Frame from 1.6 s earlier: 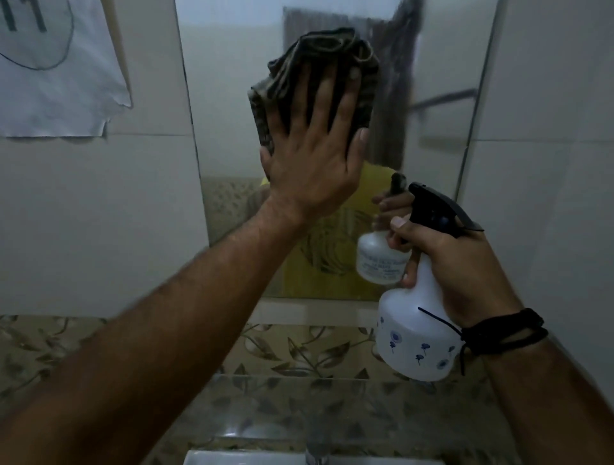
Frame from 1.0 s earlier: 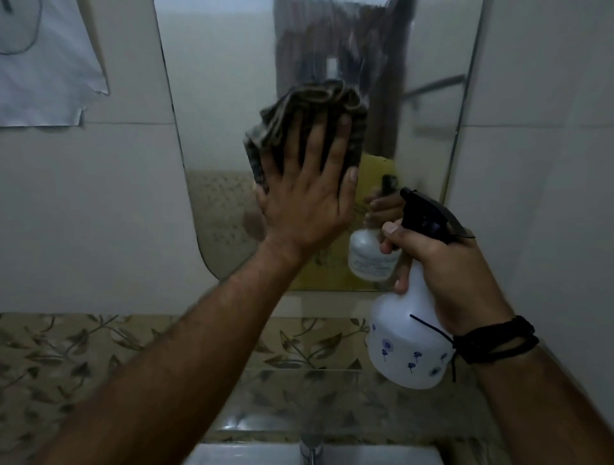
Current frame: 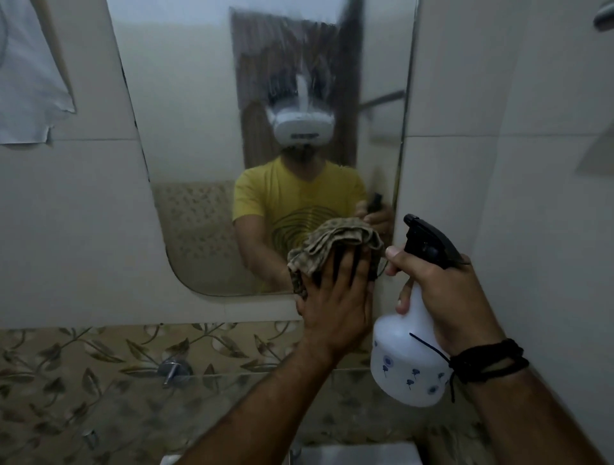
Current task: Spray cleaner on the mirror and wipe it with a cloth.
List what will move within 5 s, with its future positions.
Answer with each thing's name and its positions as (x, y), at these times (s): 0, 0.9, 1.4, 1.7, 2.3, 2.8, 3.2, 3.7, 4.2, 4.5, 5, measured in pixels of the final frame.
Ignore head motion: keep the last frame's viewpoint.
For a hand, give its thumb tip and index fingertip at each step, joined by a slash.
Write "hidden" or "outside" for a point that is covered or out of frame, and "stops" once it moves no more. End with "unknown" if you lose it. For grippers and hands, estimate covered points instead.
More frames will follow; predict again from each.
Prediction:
dark checkered cloth: (334, 251) (344, 118) (301, 33) (291, 54) (290, 12) outside outside outside outside outside outside
white spray bottle with black trigger: (416, 328) (414, 285) (403, 227) (397, 231) (404, 210) (423, 216) (432, 229) (450, 137) (422, 165) (397, 130) (355, 134)
left hand: (367, 287)/(360, 248) (377, 160)/(369, 111) (341, 80)/(329, 20) (330, 100)/(324, 44) (335, 62)/(325, 1) (373, 22)/outside outside (417, 14)/outside outside outside outside
right hand: (389, 248)/(388, 261) (386, 210)/(385, 225) (376, 145)/(376, 153) (369, 146)/(368, 153) (376, 128)/(372, 136) (402, 134)/(399, 144) (412, 142)/(411, 168) (427, 37)/(431, 44) (402, 72)/(396, 85) (369, 31)/(365, 45) (320, 30)/(319, 56)

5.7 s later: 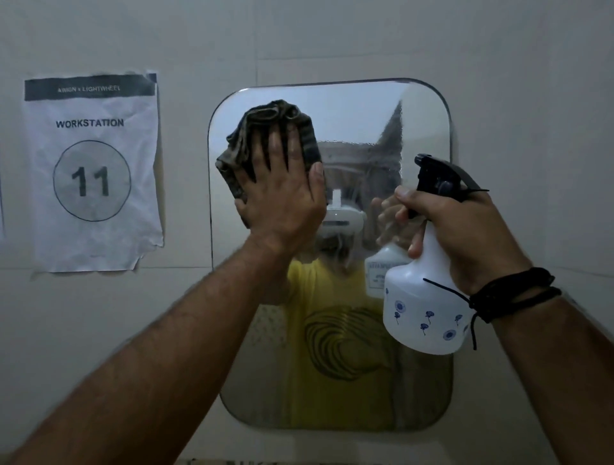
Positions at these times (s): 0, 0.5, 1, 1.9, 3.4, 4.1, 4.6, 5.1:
dark checkered cloth: (269, 144) (411, 161) (394, 177) (225, 223) (397, 269) (224, 298) (250, 373) (357, 383)
white spray bottle with black trigger: (430, 272) (501, 298) (462, 315) (369, 363) (489, 427) (409, 463) outside outside
left hand: (313, 165)/(286, 125) (454, 198)/(439, 150) (427, 220)/(417, 173) (265, 246)/(244, 205) (426, 312)/(420, 264) (259, 315)/(234, 278) (287, 398)/(267, 357) (392, 428)/(382, 380)
right hand: (399, 191)/(393, 210) (467, 203)/(467, 212) (429, 226)/(424, 238) (339, 274)/(332, 277) (441, 317)/(446, 340) (362, 356)/(368, 373) (353, 395)/(358, 411) (416, 413)/(420, 430)

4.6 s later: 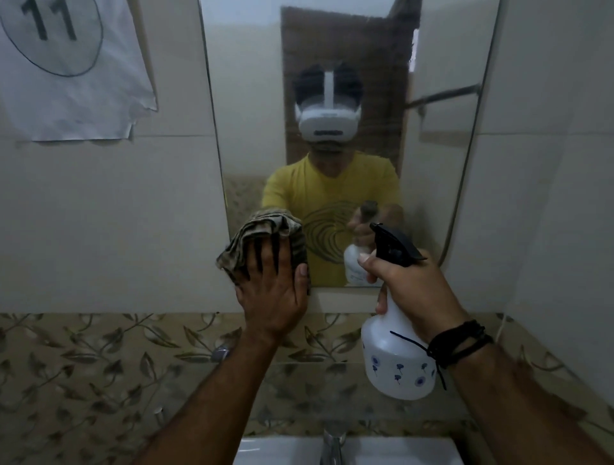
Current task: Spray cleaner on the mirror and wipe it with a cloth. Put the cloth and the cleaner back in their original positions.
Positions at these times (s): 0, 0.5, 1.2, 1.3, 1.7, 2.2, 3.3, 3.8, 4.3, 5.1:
dark checkered cloth: (263, 244) (361, 253) (434, 224) (437, 217) (465, 84) outside (208, 25) (241, 209) (246, 244) outside
white spray bottle with black trigger: (399, 326) (450, 343) (509, 340) (518, 337) (504, 319) (488, 279) (399, 333) (391, 362) (381, 380) outside
left hand: (298, 263)/(277, 230) (389, 286)/(384, 250) (447, 270)/(462, 231) (446, 259)/(466, 220) (456, 134)/(463, 114) outside (245, 52)/(209, 19) (268, 221)/(241, 204) (248, 276)/(247, 247) outside
right hand: (362, 253)/(366, 265) (417, 266)/(418, 280) (478, 254)/(476, 276) (486, 250)/(483, 270) (475, 244)/(476, 256) (444, 252)/(450, 269) (371, 265)/(373, 279) (359, 285)/(362, 300) (343, 308)/(343, 314) outside

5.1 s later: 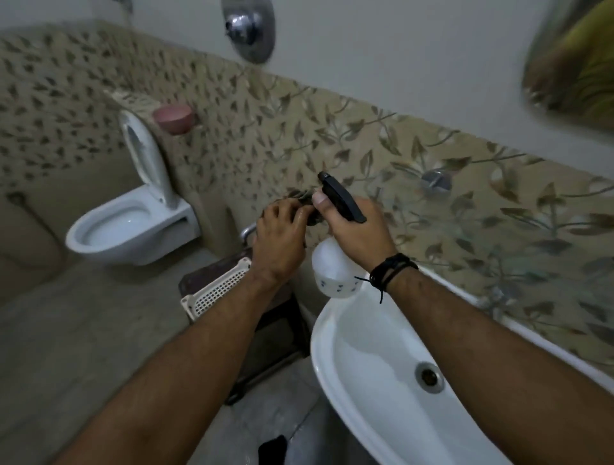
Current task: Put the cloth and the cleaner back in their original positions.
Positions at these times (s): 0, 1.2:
dark checkered cloth: (301, 203) (216, 290)
white spray bottle with black trigger: (338, 247) (237, 270)
left hand: (296, 232)/(305, 209) (226, 306)/(227, 289)
right hand: (317, 194)/(325, 220) (235, 265)/(241, 264)

